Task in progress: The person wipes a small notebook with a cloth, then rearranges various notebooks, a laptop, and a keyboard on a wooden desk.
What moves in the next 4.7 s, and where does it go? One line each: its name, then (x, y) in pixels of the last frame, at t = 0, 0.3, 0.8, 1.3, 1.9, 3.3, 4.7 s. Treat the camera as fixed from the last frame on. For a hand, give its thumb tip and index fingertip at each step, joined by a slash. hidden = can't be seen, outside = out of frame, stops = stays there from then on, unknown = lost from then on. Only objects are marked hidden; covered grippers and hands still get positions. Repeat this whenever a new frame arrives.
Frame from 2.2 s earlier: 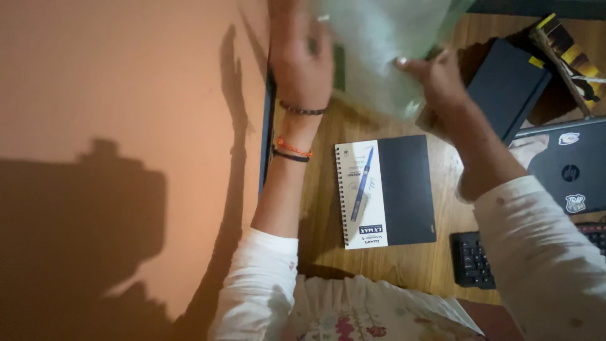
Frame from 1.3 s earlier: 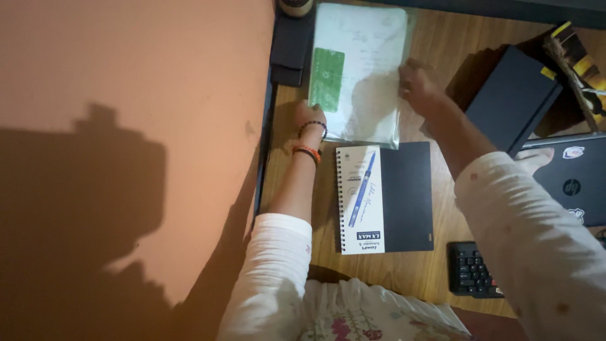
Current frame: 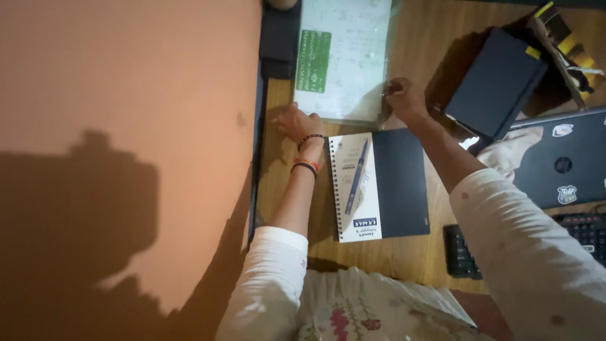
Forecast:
clear plastic folder of papers with green label: (343, 55) (346, 133) stops
black and white spiral notebook: (379, 186) (379, 186) (386, 179) (390, 176) (387, 139) (348, 81) (341, 68)
left hand: (310, 114)/(295, 103) (329, 132)/(327, 126) (338, 155)/(334, 153) (347, 151)/(343, 152) (340, 114)/(336, 108) (305, 115)/(301, 98) (318, 117)/(331, 93)
right hand: (389, 97)/(391, 81) (398, 122)/(395, 112) (416, 153)/(428, 140) (411, 155)/(423, 145) (415, 122)/(422, 121) (389, 110)/(390, 90) (346, 127)/(349, 82)

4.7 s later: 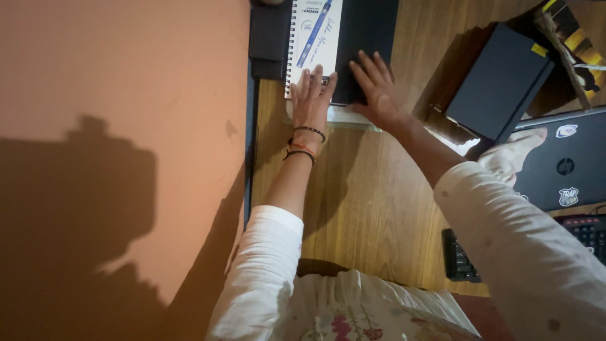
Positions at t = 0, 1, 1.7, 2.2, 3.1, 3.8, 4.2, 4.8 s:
black and white spiral notebook: (341, 45) (343, 56) (347, 57) (337, 45) stops
yellow notebook with cyclist cover: (573, 49) (573, 49) (573, 49) (573, 49) (573, 49) (571, 66) (521, 62) (371, 85)
left hand: (319, 100)/(333, 75) (329, 96)/(334, 82) (331, 98)/(336, 85) (318, 97)/(325, 73) (445, 84)/(430, 73) (439, 117)/(430, 99) (415, 77)/(413, 79) (341, 90)/(335, 79)
right hand: (349, 110)/(352, 62) (350, 110)/(350, 77) (351, 104)/(353, 80) (390, 98)/(394, 78) (495, 87)/(506, 96) (564, 89)/(541, 70) (558, 81)/(557, 64) (395, 98)/(382, 96)

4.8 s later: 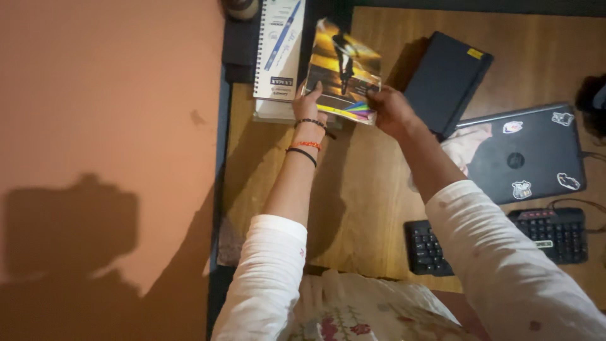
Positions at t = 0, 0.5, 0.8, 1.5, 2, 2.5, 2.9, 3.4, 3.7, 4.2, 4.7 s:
yellow notebook with cyclist cover: (343, 72) (300, 62) (297, 49) (291, 45) (289, 46) (292, 48) (293, 44) (285, 28) stops
black diary with yellow sticker: (447, 83) (447, 83) (447, 83) (447, 83) (447, 83) (447, 83) (447, 83) (447, 83) (452, 70) (457, 59) (436, 64)
left hand: (321, 84)/(315, 74) (273, 94)/(259, 86) (295, 96)/(271, 71) (292, 98)/(264, 69) (286, 98)/(291, 64) (288, 99)/(292, 67) (295, 96)/(294, 64) (315, 86)/(302, 57) (382, 76)/(377, 59) (421, 64)/(414, 44) (422, 64)/(388, 63)
right hand: (372, 88)/(360, 87) (330, 82)/(334, 65) (322, 77)/(323, 57) (318, 91)/(333, 43) (321, 90)/(332, 42) (320, 91)/(333, 43) (322, 92)/(332, 43) (371, 61)/(379, 32) (464, 62)/(500, 50) (474, 61)/(476, 68) (450, 59)/(445, 63)

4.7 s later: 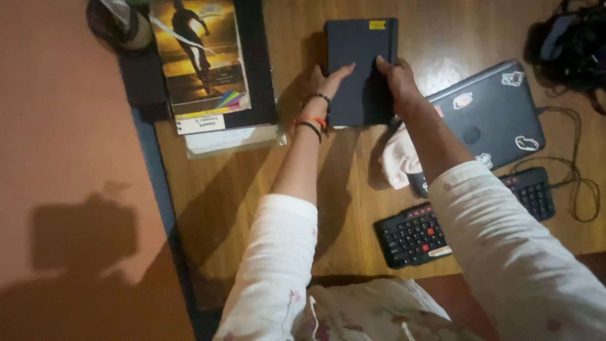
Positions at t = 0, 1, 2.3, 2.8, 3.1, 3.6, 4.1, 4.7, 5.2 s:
black diary with yellow sticker: (362, 72) (324, 75) (272, 58) (232, 50) (227, 48) (209, 44) (211, 43) (217, 38) (219, 38)
left hand: (352, 69)/(318, 71) (304, 71)/(299, 72) (252, 64)/(237, 56) (204, 72)/(183, 54) (218, 85)/(189, 64) (226, 89)/(172, 58) (226, 105)/(177, 57) (209, 91)/(183, 51) (209, 81)/(181, 44)
right hand: (378, 60)/(375, 64) (357, 62)/(356, 52) (312, 75)/(318, 67) (254, 65)/(262, 66) (247, 64)/(260, 45) (237, 82)/(247, 46) (236, 106)/(235, 38) (249, 84)/(241, 36) (251, 70)/(243, 29)

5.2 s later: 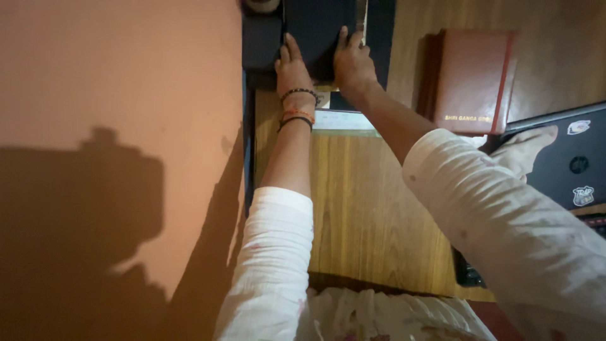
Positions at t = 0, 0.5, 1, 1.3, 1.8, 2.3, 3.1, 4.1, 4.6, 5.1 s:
black diary with yellow sticker: (319, 34) (325, 37) (317, 31) (308, 28) (299, 34) stops
brown diary with elastic band: (475, 81) (475, 81) (475, 81) (475, 81) (463, 95) (464, 79) (452, 68) (436, 50) (371, 51) (302, 45)
left hand: (301, 75)/(286, 35) (301, 76)/(291, 39) (292, 74)/(283, 32) (300, 72)/(300, 36) (374, 93)/(395, 54) (415, 109)/(430, 73) (420, 97)/(415, 70) (408, 71)/(384, 72) (348, 50)/(332, 56) (282, 54)/(269, 37)
right hand: (344, 70)/(349, 28) (348, 77)/(352, 34) (340, 85)/(348, 33) (339, 80)/(355, 22) (438, 83)/(460, 53) (436, 87)/(462, 54) (433, 88)/(487, 53) (442, 64)/(470, 26) (397, 60)/(394, 47) (334, 49)/(340, 25)

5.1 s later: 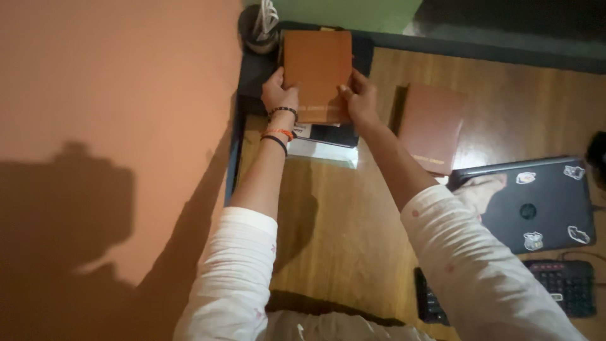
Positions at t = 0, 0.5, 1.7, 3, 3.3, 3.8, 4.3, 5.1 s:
brown diary with elastic band: (317, 77) (316, 65) (318, 53) (317, 64) (319, 66) (318, 69) (313, 63) (313, 63)
brown diary with elastic band: (432, 128) (432, 128) (432, 128) (432, 128) (432, 128) (432, 128) (432, 128) (428, 110)
left hand: (295, 84)/(286, 68) (309, 104)/(288, 65) (308, 99)/(293, 61) (323, 97)/(342, 83) (319, 102)/(342, 83) (329, 115)/(346, 85) (378, 124)/(389, 98) (392, 123)/(389, 114)
right hand: (342, 86)/(350, 67) (343, 83)/(341, 66) (349, 75)/(350, 59) (418, 115)/(418, 106) (422, 116)/(416, 113) (418, 118)/(412, 117) (419, 126)/(413, 114) (416, 132)/(445, 116)

